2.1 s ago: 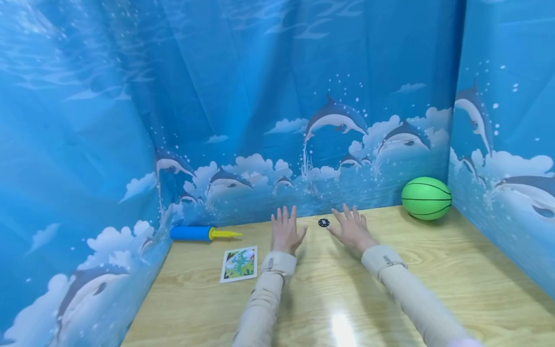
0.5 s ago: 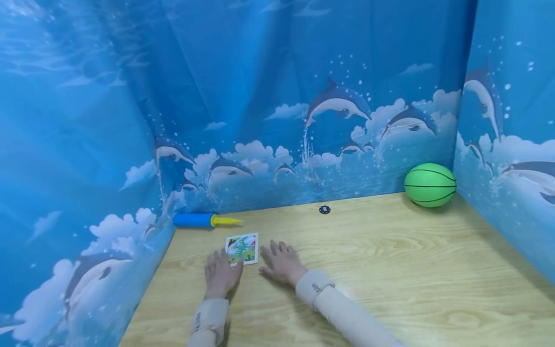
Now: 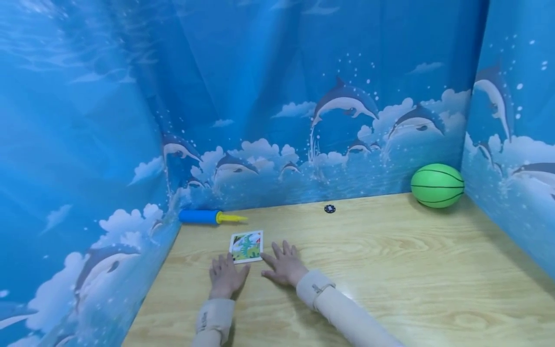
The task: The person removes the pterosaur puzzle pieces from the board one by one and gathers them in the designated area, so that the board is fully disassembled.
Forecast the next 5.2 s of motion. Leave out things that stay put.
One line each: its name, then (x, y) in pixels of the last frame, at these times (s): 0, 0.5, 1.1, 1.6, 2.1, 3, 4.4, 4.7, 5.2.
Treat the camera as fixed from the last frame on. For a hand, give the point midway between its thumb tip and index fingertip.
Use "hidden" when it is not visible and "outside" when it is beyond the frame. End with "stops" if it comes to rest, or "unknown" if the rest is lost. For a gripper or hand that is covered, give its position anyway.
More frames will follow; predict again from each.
white square puzzle board: (246, 247) (259, 247) (288, 248) (307, 248) (317, 247) (326, 248) stops
left hand: (236, 259) (249, 260) (281, 265) unknown

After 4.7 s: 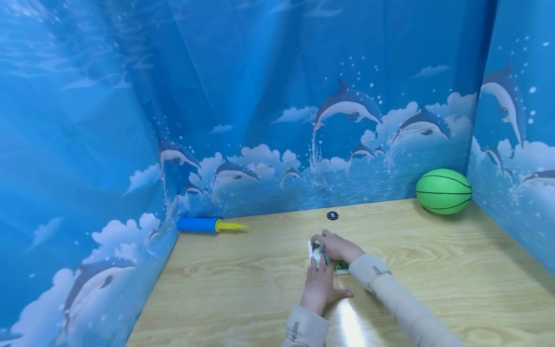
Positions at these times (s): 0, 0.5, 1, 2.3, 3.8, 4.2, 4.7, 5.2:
dark green and white corner puzzle piece: (317, 246) (316, 246) (316, 245) (331, 239) (354, 237) (355, 239) (353, 237) hidden
right hand: (315, 247) (315, 248) (314, 245) (332, 238) (356, 233) (353, 234) (351, 237) (328, 245)

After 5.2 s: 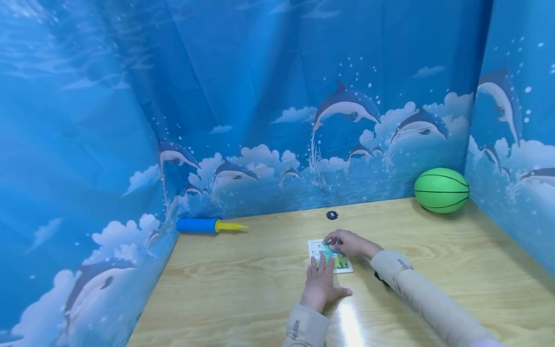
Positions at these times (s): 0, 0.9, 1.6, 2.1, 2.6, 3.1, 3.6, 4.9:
teal and white edge puzzle piece: (328, 245) (328, 246) (327, 246) (328, 245) (329, 244) (361, 234) (376, 233) (376, 233)
right hand: (328, 245) (326, 247) (328, 247) (328, 244) (328, 242) (363, 232) (378, 232) (349, 239)

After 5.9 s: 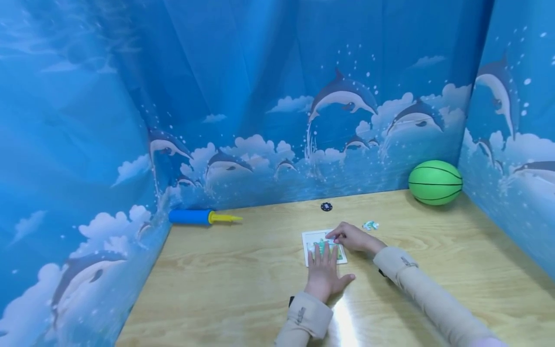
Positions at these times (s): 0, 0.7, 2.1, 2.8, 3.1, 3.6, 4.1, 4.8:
pale blue corner puzzle piece with red spot: (332, 238) (332, 236) (372, 225) (388, 221) stops
right hand: (330, 240) (330, 234) (371, 225) (388, 221) (390, 221) (390, 220) (381, 218) (330, 239)

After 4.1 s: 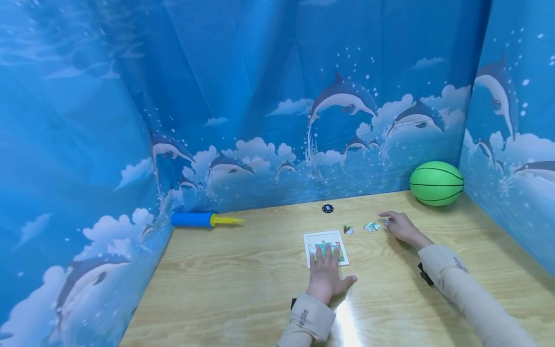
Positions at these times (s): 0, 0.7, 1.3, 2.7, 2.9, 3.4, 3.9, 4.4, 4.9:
light blue edge puzzle piece: hidden hidden (314, 250) (317, 249) (317, 249) (328, 244) (350, 244) stops
right hand: (382, 219) (331, 241) (333, 242) (320, 247) (318, 247) (332, 241) (353, 242) stops

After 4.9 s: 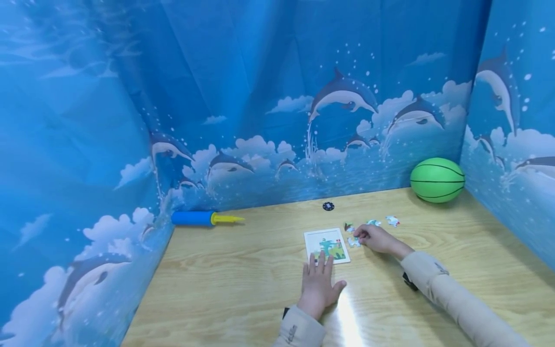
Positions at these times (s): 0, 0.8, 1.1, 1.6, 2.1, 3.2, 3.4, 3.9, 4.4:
teal pterosaur body puzzle piece: (327, 245) (327, 245) (327, 245) (327, 245) (327, 243) (337, 243) (349, 241) (379, 235) (379, 236)
right hand: (356, 239) (331, 246) (329, 245) (327, 245) (328, 243) (340, 240) (351, 238) (381, 232) (379, 234)

